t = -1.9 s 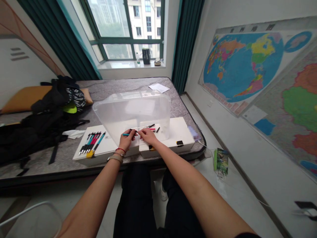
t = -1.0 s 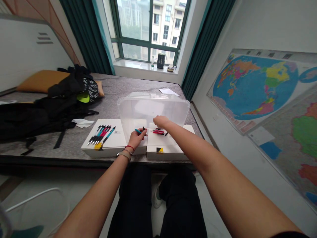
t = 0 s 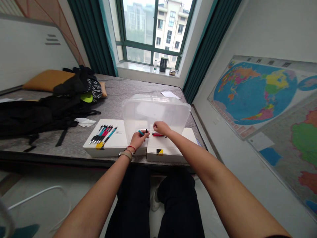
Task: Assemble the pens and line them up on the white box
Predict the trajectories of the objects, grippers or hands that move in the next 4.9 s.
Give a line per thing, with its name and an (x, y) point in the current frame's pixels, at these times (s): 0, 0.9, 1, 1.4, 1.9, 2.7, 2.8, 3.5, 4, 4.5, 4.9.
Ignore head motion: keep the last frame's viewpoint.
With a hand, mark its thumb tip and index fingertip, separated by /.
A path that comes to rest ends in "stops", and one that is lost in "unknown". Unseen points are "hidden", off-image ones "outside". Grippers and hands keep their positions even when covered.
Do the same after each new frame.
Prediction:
right hand: (154, 129)/(153, 129) (155, 124)/(155, 125) (158, 124)/(157, 124) (161, 131)/(159, 131) (159, 133)/(159, 132) (162, 131)/(159, 127) (162, 127)/(158, 124) (154, 125)/(153, 127) (148, 129)/(148, 130) (145, 128)/(147, 128) (159, 127)/(158, 126)

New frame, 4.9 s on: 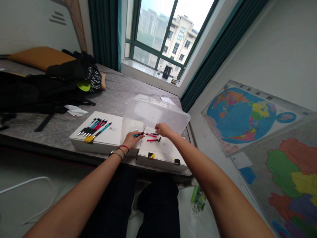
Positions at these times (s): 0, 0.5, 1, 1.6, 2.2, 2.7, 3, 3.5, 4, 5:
black pen part: (156, 134) (154, 135) (154, 124) hidden hidden hidden hidden hidden hidden (160, 136)
right hand: (156, 131)/(155, 129) (158, 134)/(156, 135) (154, 125)/(155, 122) (162, 134)/(157, 133) (155, 132)/(153, 132) (153, 134)/(152, 134) (149, 136)/(147, 136) (143, 129)/(141, 127) (141, 128)/(142, 129) (151, 142)/(151, 139)

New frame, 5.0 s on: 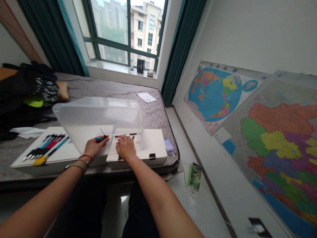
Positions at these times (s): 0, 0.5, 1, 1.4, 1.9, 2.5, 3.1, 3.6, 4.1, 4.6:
thin pen refill: (103, 132) (101, 131) (100, 132) (96, 131) (100, 131) hidden hidden hidden hidden hidden
left hand: (109, 138)/(108, 137) (109, 138)/(107, 136) (108, 138)/(108, 136) (103, 136)/(106, 135) (105, 138)/(107, 135) (107, 140)/(108, 137) (106, 139)/(107, 137) (105, 138)/(106, 137) (104, 138)/(106, 137) (103, 142)/(105, 140)
right hand: (117, 143)/(118, 140) (118, 144)/(118, 142) (118, 144)/(118, 142) (118, 143)/(119, 143) (117, 143)/(118, 142) (118, 135)/(120, 135) (114, 135)/(111, 135) (112, 135)/(112, 134) (113, 131)/(110, 131) (91, 138)/(86, 138)

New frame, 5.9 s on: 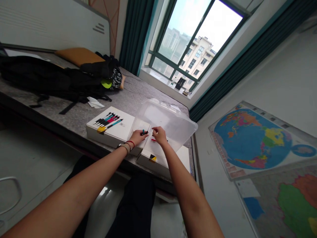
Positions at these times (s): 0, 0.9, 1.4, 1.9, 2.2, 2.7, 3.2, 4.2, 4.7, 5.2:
teal pen with black grip: (144, 132) (144, 133) (144, 133) (145, 135) (144, 135) (151, 138) stops
right hand: (154, 131)/(151, 129) (153, 128)/(152, 126) (149, 132)/(148, 132) (154, 140)/(152, 139) (152, 143)/(151, 143) (154, 140)/(153, 139) (153, 140)/(153, 138) (156, 138)/(156, 140) stops

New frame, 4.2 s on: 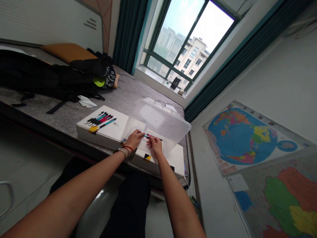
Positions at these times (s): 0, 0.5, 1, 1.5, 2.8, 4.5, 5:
teal pen with black grip: (147, 137) (147, 137) (146, 137) (146, 137) (145, 134) (140, 130) (139, 132)
left hand: (143, 136)/(146, 134) (143, 136)/(146, 135) (143, 136)/(146, 135) (140, 138)/(146, 134) (143, 129)/(139, 128) (141, 129)/(142, 132) (141, 129)/(142, 133)
right hand: (151, 136)/(150, 139) (152, 135)/(149, 140) (150, 136)/(150, 140) (151, 136)/(149, 140) (150, 138)/(150, 139) (154, 137)/(152, 137) (155, 129)/(156, 128)

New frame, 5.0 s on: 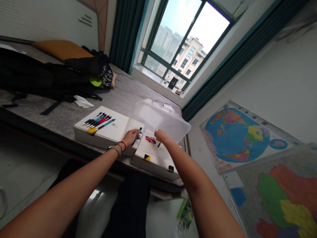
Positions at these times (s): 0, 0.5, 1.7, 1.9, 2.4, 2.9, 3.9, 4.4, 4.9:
teal pen with black grip: (138, 134) hidden hidden hidden (148, 143) stops
left hand: (140, 130)/(141, 134) (147, 142)/(145, 144) (148, 142)/(143, 147) (148, 141)/(146, 145) (149, 146)/(147, 144) stops

